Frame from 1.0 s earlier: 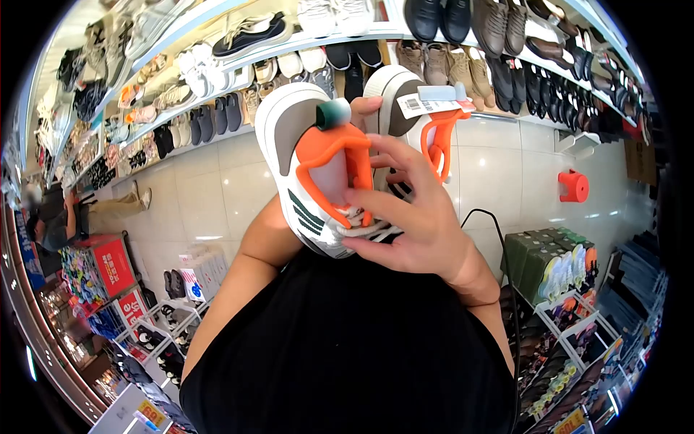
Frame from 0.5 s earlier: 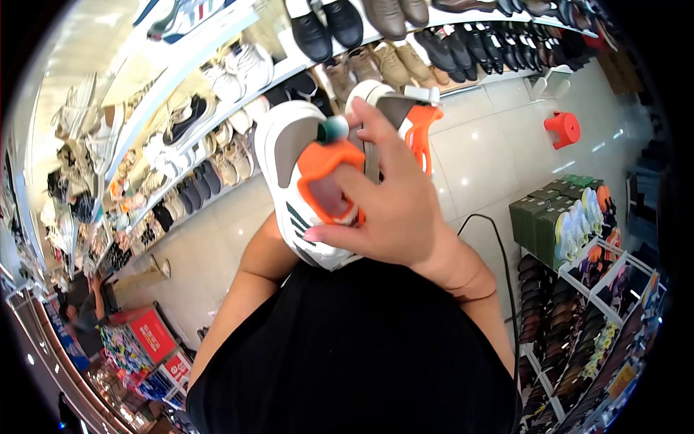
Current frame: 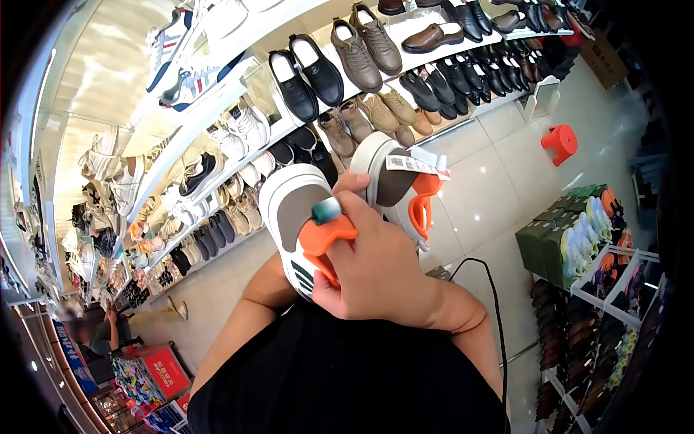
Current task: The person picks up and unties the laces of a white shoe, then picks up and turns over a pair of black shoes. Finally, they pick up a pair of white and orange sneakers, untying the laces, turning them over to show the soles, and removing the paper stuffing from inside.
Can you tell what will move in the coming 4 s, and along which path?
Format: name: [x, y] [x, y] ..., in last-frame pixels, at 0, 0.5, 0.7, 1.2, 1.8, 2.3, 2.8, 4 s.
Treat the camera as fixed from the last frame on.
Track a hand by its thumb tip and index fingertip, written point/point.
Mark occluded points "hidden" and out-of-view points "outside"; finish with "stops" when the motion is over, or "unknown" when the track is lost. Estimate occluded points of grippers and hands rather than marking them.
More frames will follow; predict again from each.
white and orange sneaker with green heel tab: [307, 230] [281, 225] [259, 226] [224, 230] [223, 220] [222, 215] [229, 216] [200, 221]
white and orange sneaker with price tag: [398, 187] [383, 190] [354, 182] [279, 174] [262, 173] [272, 166] [271, 157] [261, 168]
white paper stuffing: hidden hidden hidden [222, 235] [225, 216] [213, 203] [194, 212] [203, 217]
left hand: [355, 213]/[364, 181] [337, 219]/[346, 186] [310, 217]/[320, 184] [256, 212]/[257, 181] [271, 205]/[253, 167] [268, 201]/[252, 165] [242, 185]/[253, 162] [241, 199]/[260, 184]
right hand: [325, 273]/[323, 234] [280, 281]/[289, 236] [256, 277]/[257, 235] [210, 253]/[223, 231] [203, 289]/[190, 239] [243, 258]/[232, 215] [214, 265]/[201, 217] [203, 229]/[194, 193]

